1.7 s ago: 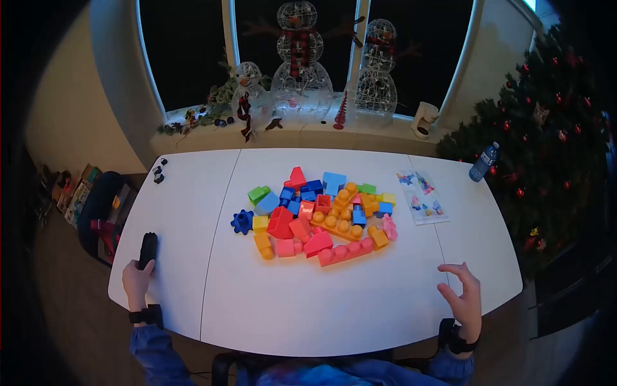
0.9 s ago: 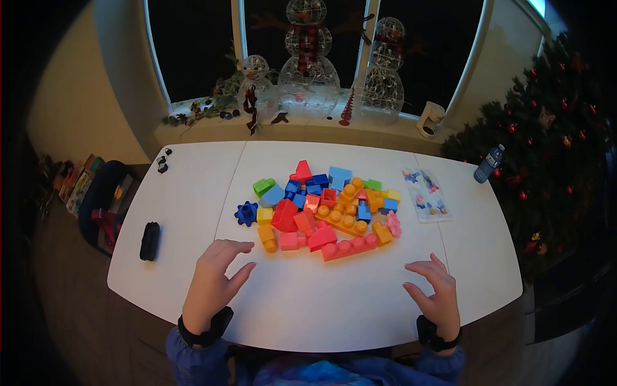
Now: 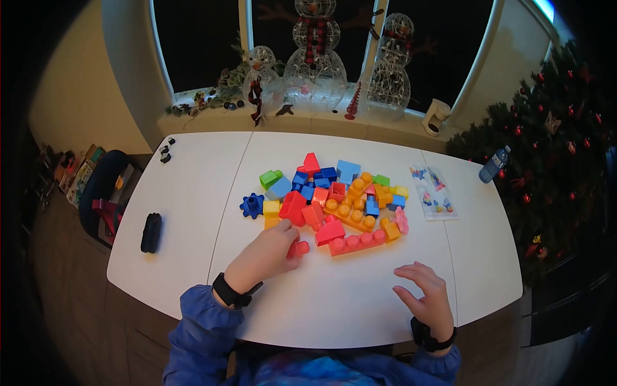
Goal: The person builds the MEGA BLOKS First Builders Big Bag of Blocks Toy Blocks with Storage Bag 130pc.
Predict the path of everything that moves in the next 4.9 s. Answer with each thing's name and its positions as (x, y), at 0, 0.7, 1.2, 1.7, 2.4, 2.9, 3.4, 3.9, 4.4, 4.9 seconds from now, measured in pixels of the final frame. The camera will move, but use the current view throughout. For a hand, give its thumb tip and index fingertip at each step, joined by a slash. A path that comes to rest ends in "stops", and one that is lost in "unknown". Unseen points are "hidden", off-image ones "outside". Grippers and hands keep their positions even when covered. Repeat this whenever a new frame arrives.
pink one-stud block: (297, 249) (312, 276) (313, 274) (314, 274) (321, 276) stops
pink one-stud block: (313, 216) (313, 216) (309, 214) (346, 247) (337, 277) stops
pink one-stud block: (320, 197) (320, 197) (320, 197) (320, 197) (320, 197) (320, 197) (315, 204) (371, 230) (353, 279) (353, 277)
left hand: (299, 258)/(296, 242) (313, 285)/(313, 269) (314, 283)/(313, 268) (316, 282)/(315, 269) (320, 283)/(321, 267) (320, 285)/(318, 258) (319, 286)/(317, 262) (327, 288)/(327, 261) (329, 286)/(330, 268) (329, 281)/(324, 254)
right hand: (394, 290)/(398, 274) (367, 263)/(371, 244) (307, 226)/(323, 213) (350, 259)/(355, 236) (334, 287)/(334, 270) (337, 219)/(331, 205) (316, 203)/(309, 198) (375, 245)/(383, 222) (360, 288)/(363, 274) (381, 242)/(385, 224)

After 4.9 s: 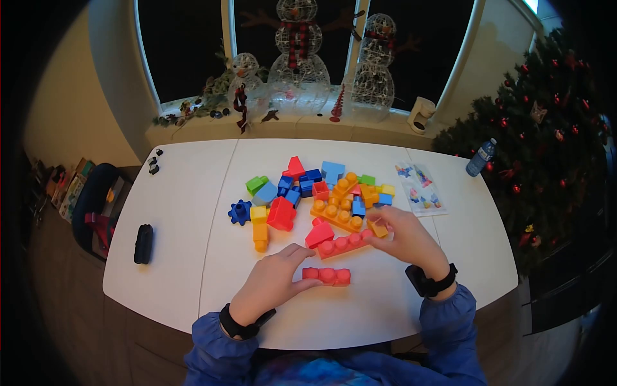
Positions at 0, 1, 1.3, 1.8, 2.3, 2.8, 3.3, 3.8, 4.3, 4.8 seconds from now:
pink one-stud block: (320, 190) (320, 190) (318, 189) (390, 240) (358, 278) stops
red sloped block: (319, 234) (319, 234) (319, 234) (319, 234) (319, 234) (319, 234) (323, 232) (322, 229) (287, 286) (299, 295)
left hand: (319, 282)/(312, 256) (304, 276)/(299, 257) (303, 278)/(298, 258) (309, 285)/(305, 262) (305, 285)/(306, 268) (304, 271)/(298, 255) (328, 237)/(313, 221) (321, 239)/(317, 212) (284, 298)/(288, 276) (300, 306)/(295, 286)
right hand: (368, 240)/(371, 223) (341, 194)/(335, 176) (325, 200)/(315, 186) (383, 253)/(389, 228) (355, 287)/(356, 270) (364, 285)/(366, 258) (373, 281)/(377, 264) (373, 283)/(375, 267) stops

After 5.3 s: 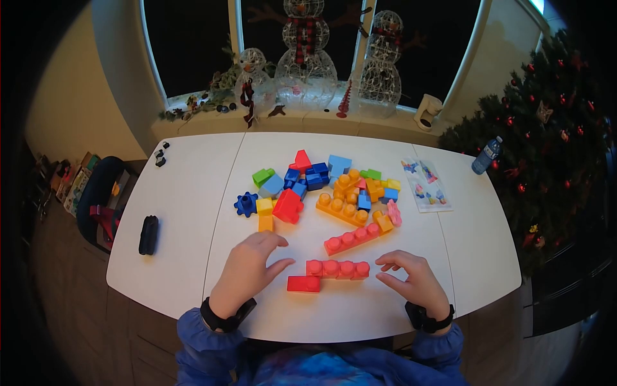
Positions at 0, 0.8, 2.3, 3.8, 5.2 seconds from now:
red two-stud block: (288, 207) (329, 235) (338, 282) stops
red sloped block: (302, 161) (302, 161) (302, 161) (327, 164) (368, 282)
left hand: (287, 265)/(282, 244) (323, 261)/(324, 210) (309, 267)/(305, 238) (323, 177)/(320, 150) (318, 296)/(316, 258)
right hand: (378, 276)/(380, 264) (360, 257)/(359, 229) (355, 283)/(365, 274) (386, 267)/(392, 250) (371, 294)/(373, 265)

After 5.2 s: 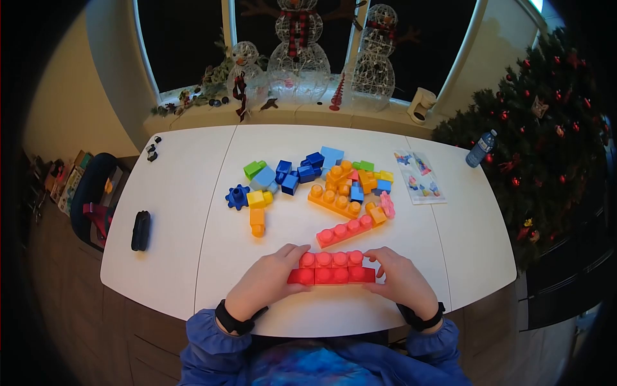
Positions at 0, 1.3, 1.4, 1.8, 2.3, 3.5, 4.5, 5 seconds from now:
long orange four-stud block: (335, 203) (335, 203) (335, 203) (335, 203) (334, 202) (330, 250) stops
left hand: (311, 289)/(308, 250) (312, 280)/(312, 249) (312, 281)/(312, 248) (295, 269)/(286, 236) (290, 266)/(281, 245) (299, 259)/(298, 245) (299, 259)/(298, 246) (299, 253)/(296, 225)
right hand: (365, 287)/(366, 257) (351, 277)/(354, 246) (349, 279)/(354, 245) (374, 259)/(380, 236) (353, 212)/(358, 203) (357, 254)/(355, 242) (367, 226)/(365, 218) (371, 230)/(372, 216)

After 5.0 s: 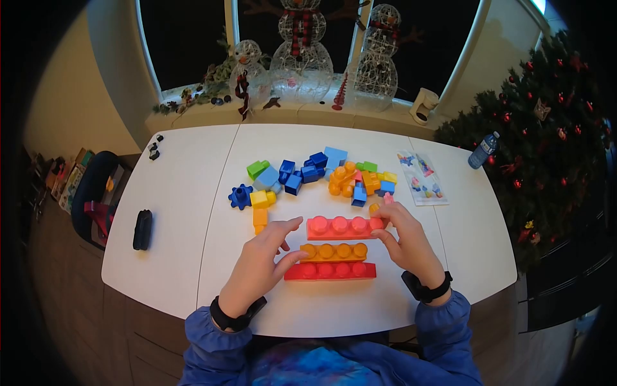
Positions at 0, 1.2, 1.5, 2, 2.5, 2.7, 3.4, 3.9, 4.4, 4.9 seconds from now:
red sloped block: (362, 270) (362, 270) (362, 270) (373, 269) stops
long pink four-stud block: (344, 228) (333, 269) (333, 269) (334, 268) stops
orange one-stud block: (260, 220) (260, 220) (260, 220) (260, 220) (260, 220) (260, 220) (260, 220) (260, 220) (262, 223) (299, 232)
left hand: (303, 254)/(300, 226) (300, 280)/(294, 269) (300, 282)/(294, 266) (312, 281)/(308, 243) (313, 277)/(308, 241) (312, 276)/(307, 242) (313, 276)/(307, 242) (314, 277)/(307, 242) (250, 232)/(263, 220) (300, 247)/(299, 222)
right hand: (375, 232)/(376, 218) (358, 279)/(365, 268) (358, 279)/(364, 263) (359, 278)/(362, 241) (361, 273)/(362, 239) stops

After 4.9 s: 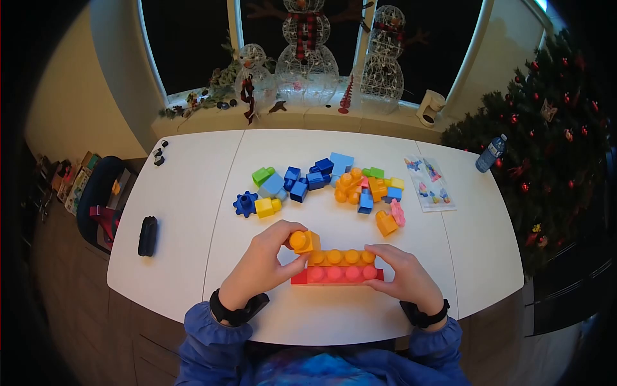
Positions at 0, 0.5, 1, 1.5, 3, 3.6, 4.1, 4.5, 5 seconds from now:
long pink four-stud block: (342, 274) (342, 274) (343, 274) (342, 274) (341, 276) (341, 275) (341, 276) (326, 275) (326, 275)
orange one-stud block: (304, 242) (316, 252) stops
orange two-stud block: (348, 180) (348, 180) (348, 180) (348, 180) (348, 180) (350, 179) (347, 214) (337, 265) (334, 264)
left hand: (305, 257)/(303, 232) (315, 266)/(321, 242) (314, 261)/(320, 243) (324, 284)/(317, 236) (319, 286)/(318, 244) stops
right hand: (367, 282)/(368, 248) (367, 282)/(368, 248) (367, 282)/(368, 248) (367, 283)/(367, 248) (379, 227)/(383, 216) (347, 186)/(362, 165) (348, 233)/(345, 194) (343, 284)/(329, 244) (337, 287)/(327, 242)

